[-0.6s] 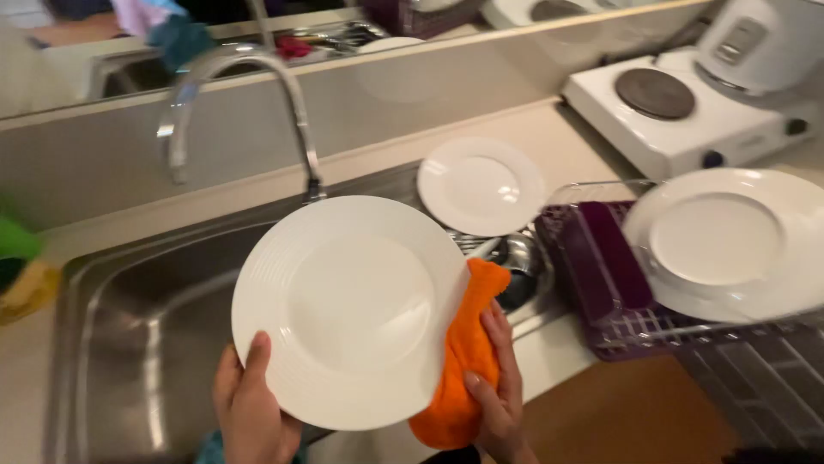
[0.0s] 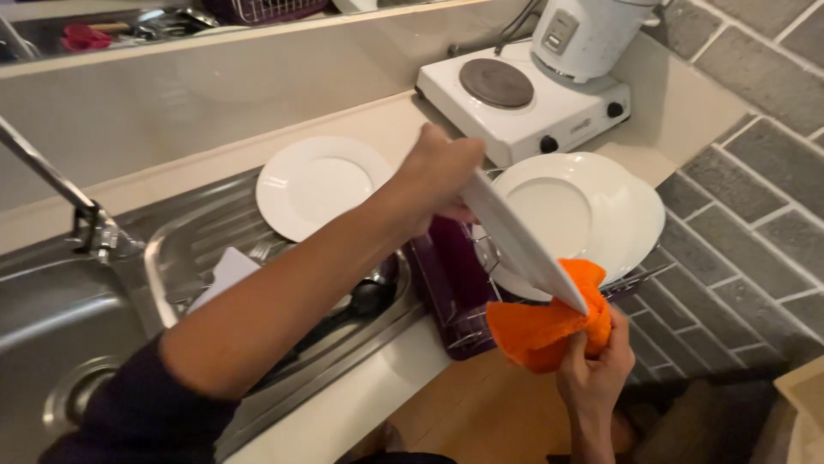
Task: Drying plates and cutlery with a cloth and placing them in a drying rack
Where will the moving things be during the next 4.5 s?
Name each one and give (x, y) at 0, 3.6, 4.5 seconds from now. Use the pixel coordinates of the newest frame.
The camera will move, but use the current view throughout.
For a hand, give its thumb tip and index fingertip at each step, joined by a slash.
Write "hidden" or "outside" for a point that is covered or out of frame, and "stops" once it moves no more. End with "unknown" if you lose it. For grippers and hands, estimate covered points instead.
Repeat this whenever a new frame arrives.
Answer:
white round plate: (324, 188) outside outside
orange cloth: (551, 327) (238, 348) outside
left hand: (478, 153)/(467, 145) outside outside
right hand: (582, 319)/(591, 307) (168, 349)/(180, 318) outside

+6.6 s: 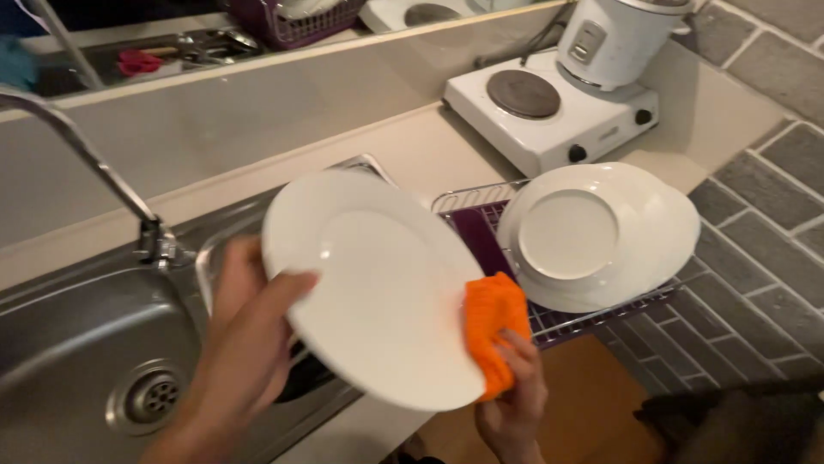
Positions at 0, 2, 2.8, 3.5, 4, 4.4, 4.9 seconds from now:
white round plate: (380, 291) (575, 239) stops
orange cloth: (494, 329) hidden outside (401, 432) (420, 394) (421, 387) (422, 381)
blue cloth: outside outside outside outside (287, 443) stops
steel ladle: (406, 272) (406, 272) (406, 272) (406, 272) (406, 272) (406, 269) (393, 239)
left hand: (309, 280)/(285, 246) (527, 317)/(515, 296) outside outside (321, 349)/(326, 341) (334, 336)/(322, 325) (319, 297)/(314, 299)

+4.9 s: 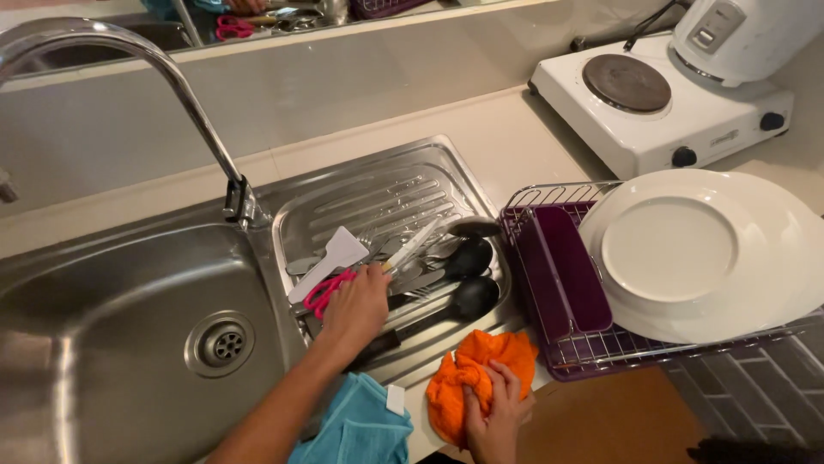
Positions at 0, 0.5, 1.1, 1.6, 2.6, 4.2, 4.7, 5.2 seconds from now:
orange cloth: (479, 382) (465, 296) (415, 238) (426, 229) (391, 347) hidden hidden hidden
steel ladle: (466, 229) (412, 206) (392, 230) (400, 248) (375, 219) (749, 288) (779, 387) (766, 391)
left hand: (385, 279)/(379, 280) (353, 327)/(363, 337) (339, 359)/(348, 374) (343, 372)/(360, 383) (368, 215)/(372, 209) (714, 249)/(716, 239) (750, 357)/(757, 352) (600, 345)/(596, 292)
right hand: (470, 391)/(478, 368) (471, 302)/(509, 277) (432, 210)/(450, 207) (432, 192)/(422, 183) (398, 334)/(393, 295) unknown

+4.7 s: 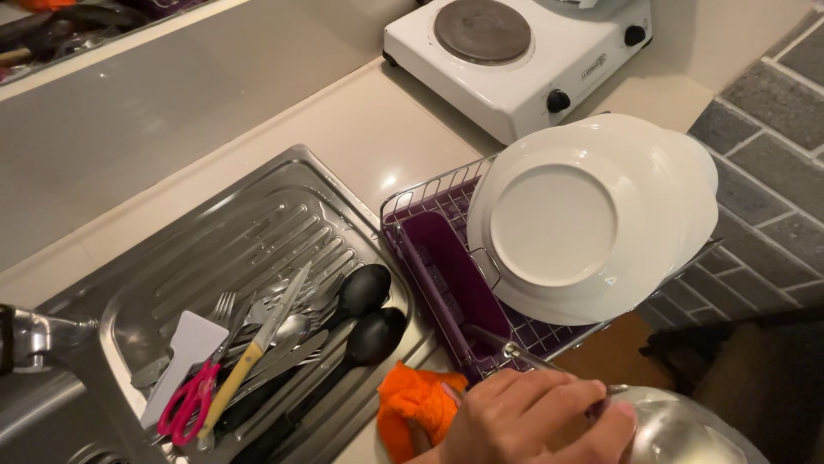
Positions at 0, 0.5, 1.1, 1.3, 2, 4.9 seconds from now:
orange cloth: hidden hidden (408, 406) (341, 366) (321, 307) (389, 428)
steel ladle: (663, 432) (647, 409) stops
black plastic serving spoon: (337, 374) (337, 374) (321, 359) (287, 453) (277, 427) (562, 328)
left hand: (622, 418)/(627, 411) (489, 386)/(470, 326) (287, 436)/(268, 421) outside/(284, 437) (267, 455)/outside (445, 324)/(467, 288)

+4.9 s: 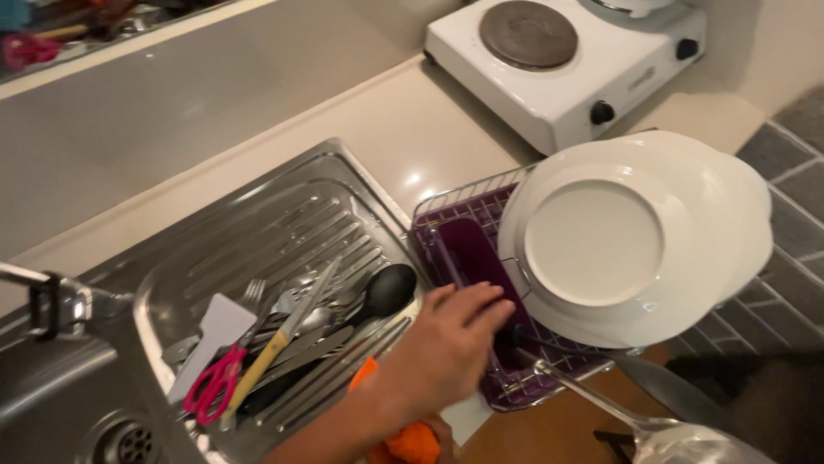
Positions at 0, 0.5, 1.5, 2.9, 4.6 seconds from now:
orange cloth: (402, 432) (397, 400) (400, 399) (364, 286) hidden
black plastic serving spoon: (354, 317) (377, 285) (381, 269) (358, 316) (337, 326)
left hand: (474, 336)/(501, 302) (309, 358)/(318, 332) (289, 372)/(303, 374) outside/(274, 450) (491, 305)/(486, 288)
right hand: (421, 425)/(415, 426) (393, 423)/(426, 392) (399, 410)/(429, 381) (353, 279)/(391, 256) unknown

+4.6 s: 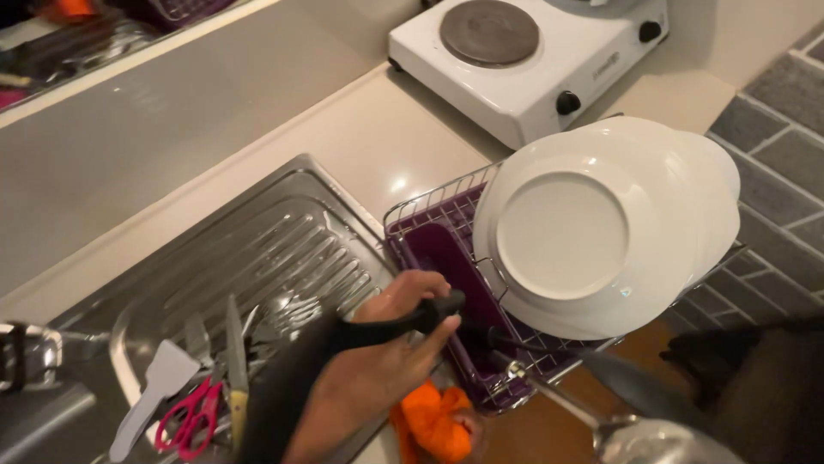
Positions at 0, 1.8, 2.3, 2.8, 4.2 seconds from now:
black plastic serving spoon: (328, 342) (563, 270) (568, 325) (574, 298) (562, 306)
pink-handled scissors: (191, 416) (191, 416) (191, 416) (191, 416) (169, 378)
left hand: (453, 317)/(447, 299) (518, 357)/(523, 347) (500, 375)/(507, 349) (469, 366)/(495, 299) (195, 380)/(164, 368)

